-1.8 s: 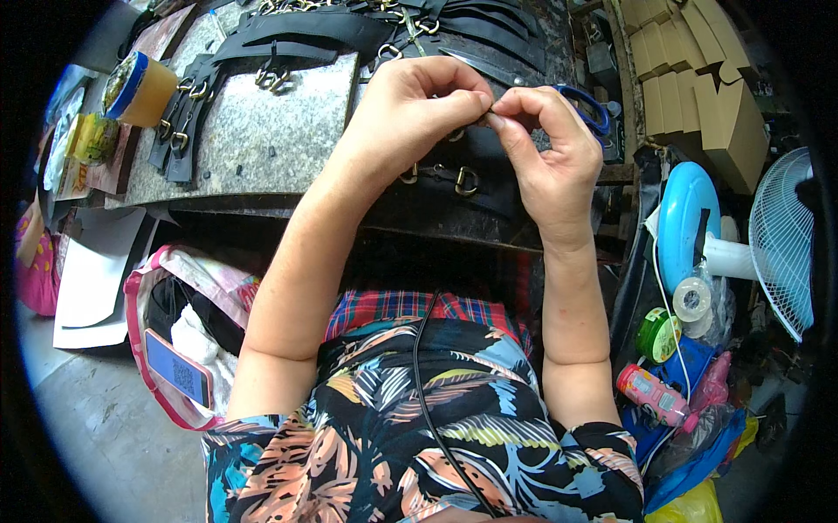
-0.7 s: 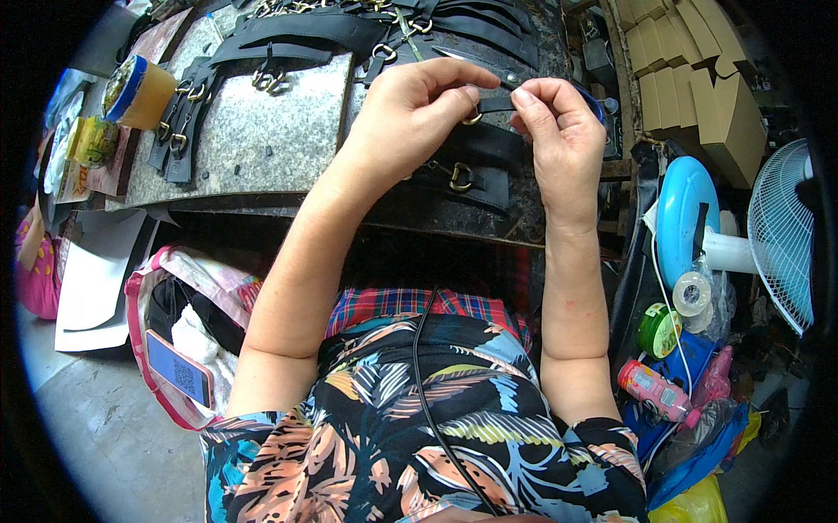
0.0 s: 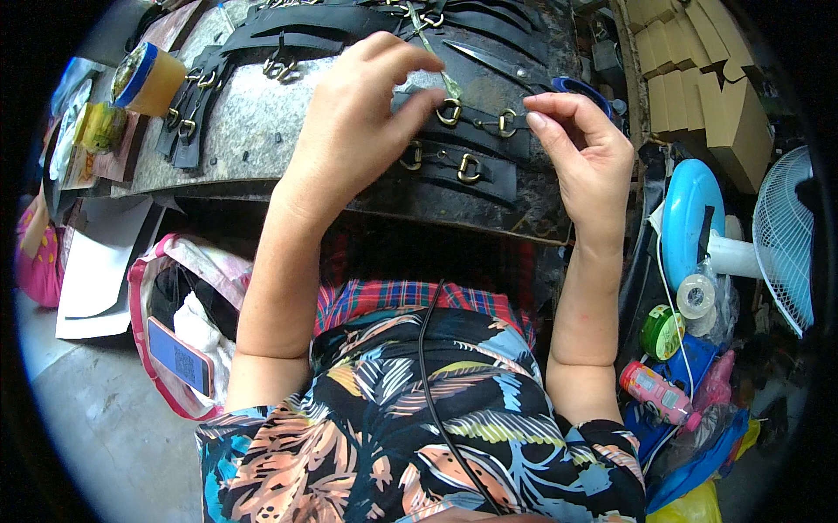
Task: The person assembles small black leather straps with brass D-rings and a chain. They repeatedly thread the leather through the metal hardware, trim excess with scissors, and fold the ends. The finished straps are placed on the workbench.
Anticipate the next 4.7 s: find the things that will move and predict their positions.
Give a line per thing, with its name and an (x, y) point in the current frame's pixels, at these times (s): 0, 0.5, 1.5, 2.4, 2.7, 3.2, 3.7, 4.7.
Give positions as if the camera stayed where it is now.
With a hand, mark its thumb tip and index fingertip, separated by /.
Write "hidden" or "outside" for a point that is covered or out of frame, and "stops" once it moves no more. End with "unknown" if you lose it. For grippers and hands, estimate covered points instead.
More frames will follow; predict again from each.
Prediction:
narrow black leather strap with brass D-rings: (478, 122) (465, 111) (462, 124) (455, 122) stops
left hand: (432, 91)/(438, 63) (420, 118)/(427, 87) (398, 119)/(402, 98) (390, 117)/(399, 96) (409, 173)/(437, 150) (406, 191)/(438, 166) (400, 185)/(421, 159) (389, 128)/(389, 111)
right hand: (528, 114)/(529, 104) (542, 109)/(534, 95) (520, 146)/(522, 129) (515, 144)/(518, 132) (488, 181)/(484, 168) (492, 199)/(478, 172) (514, 181)/(509, 159) (519, 149)/(521, 123)

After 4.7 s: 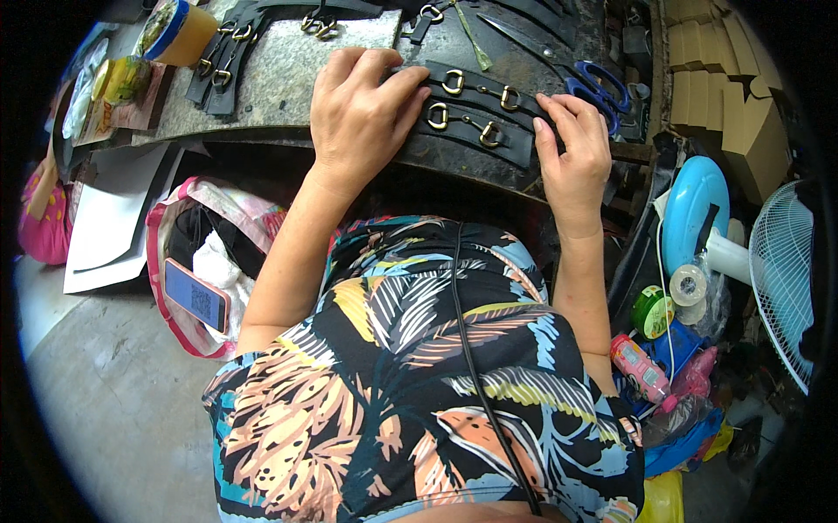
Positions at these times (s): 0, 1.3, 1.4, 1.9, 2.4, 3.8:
narrow black leather strap with brass D-rings: (482, 89) (505, 84) (508, 89) (477, 89) (473, 89) (501, 121)
left hand: (419, 88)/(421, 73) (456, 68)/(462, 56) (449, 74)/(453, 60) (435, 68)/(439, 51) (440, 76)/(443, 52) (477, 110)/(482, 110)
right hand: (537, 120)/(543, 98) (531, 96)/(521, 86) (536, 99)/(526, 87) (535, 96)/(539, 84) (490, 98)/(495, 87) (559, 104)/(572, 97)

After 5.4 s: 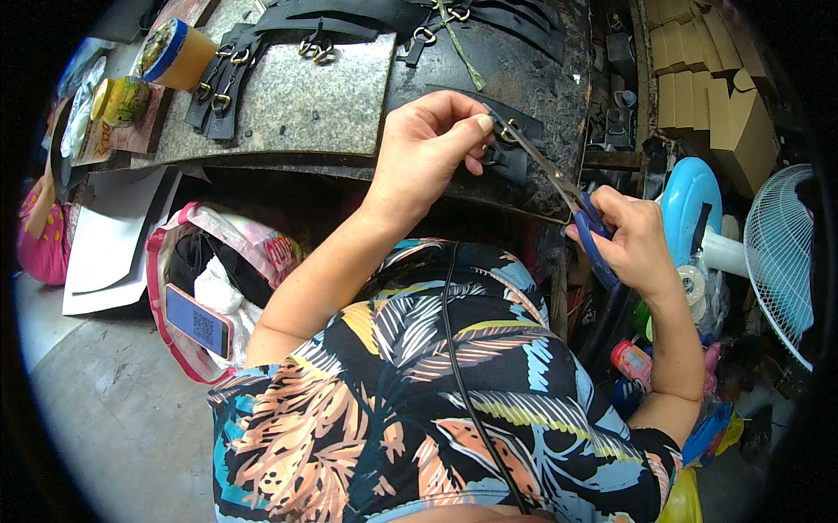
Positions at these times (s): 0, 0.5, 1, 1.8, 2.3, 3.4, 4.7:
narrow black leather strap with brass D-rings: (498, 135) (478, 117) (515, 123) (505, 128) (490, 89) (509, 107) (497, 121)
blue-handled scissors: (568, 191) (588, 164) (621, 132) (603, 70) (571, 139) (568, 199) (565, 88)
left hand: (487, 115)/(490, 121) (429, 118)/(441, 85) (527, 131)/(534, 117) (515, 135)/(501, 142) (490, 92)/(491, 99) (507, 112)/(499, 111) (501, 129)/(508, 83)
right hand: (571, 228)/(597, 218) (576, 195)/(603, 200) (571, 179)/(592, 156) (538, 129)/(549, 95) (552, 184)/(569, 158) (556, 241)/(583, 213) (528, 105)/(516, 107)

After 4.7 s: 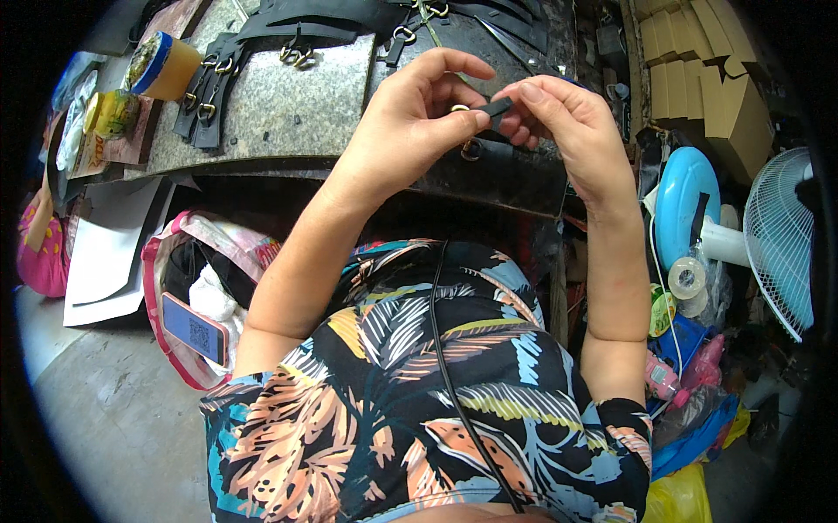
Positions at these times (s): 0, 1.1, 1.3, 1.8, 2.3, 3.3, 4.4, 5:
narrow black leather strap with brass D-rings: (479, 115) (477, 132) (476, 146) (469, 125) (471, 114) (468, 143) (497, 117) (484, 128)
left hand: (484, 123)/(489, 76) (479, 117)/(490, 101) (482, 128)/(501, 120) (467, 105)/(472, 100) (469, 102)/(466, 99) (481, 98)/(480, 109) (491, 123)/(491, 116) (493, 131)/(486, 120)
right hand: (510, 97)/(498, 100) (500, 107)/(485, 109) (506, 103)/(488, 107) (497, 96)/(484, 94) (486, 102)/(491, 81) (486, 126)/(495, 117) (510, 108)/(510, 103) (503, 119)/(502, 117)

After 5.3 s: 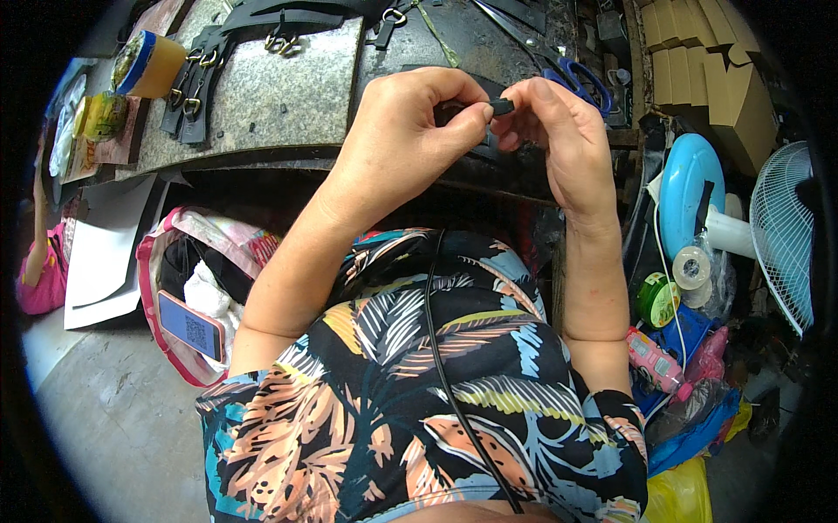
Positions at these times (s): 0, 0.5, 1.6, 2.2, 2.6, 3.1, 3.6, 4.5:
narrow black leather strap with brass D-rings: (495, 109) (494, 112) (474, 67) (469, 87) stops
wide black leather strip: (452, 78) (452, 78) (467, 75) (464, 91) (460, 93) stops
left hand: (483, 114)/(476, 106) (480, 120)/(473, 109) (422, 46)/(429, 24) (416, 78)/(426, 60) (402, 80)/(407, 64) (403, 85)/(401, 73) stops
right hand: (516, 92)/(494, 105) (510, 107)/(495, 105) (529, 91)/(555, 96) (494, 107)/(499, 84) (493, 110)/(500, 89) (494, 113)/(500, 90) (494, 111)/(499, 91) (519, 104)/(516, 84)

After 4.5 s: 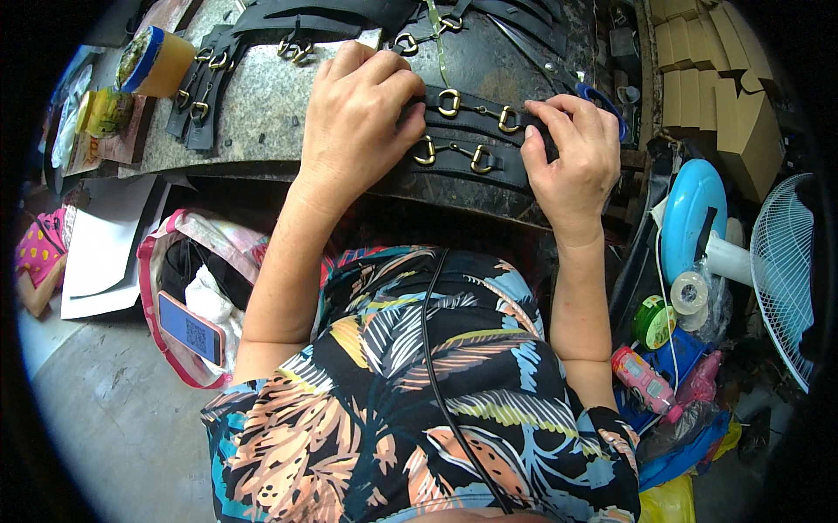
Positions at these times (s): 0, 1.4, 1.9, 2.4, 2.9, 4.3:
left hand: (413, 103)/(413, 89) (425, 159)/(435, 139) (417, 171)/(443, 157) (414, 177)/(447, 153) (444, 133)/(458, 109) (429, 129)/(461, 110)
right hand: (533, 128)/(533, 108) (488, 171)/(487, 147) (485, 171)/(478, 151) (477, 166)/(497, 114) (487, 151)/(500, 115) unknown

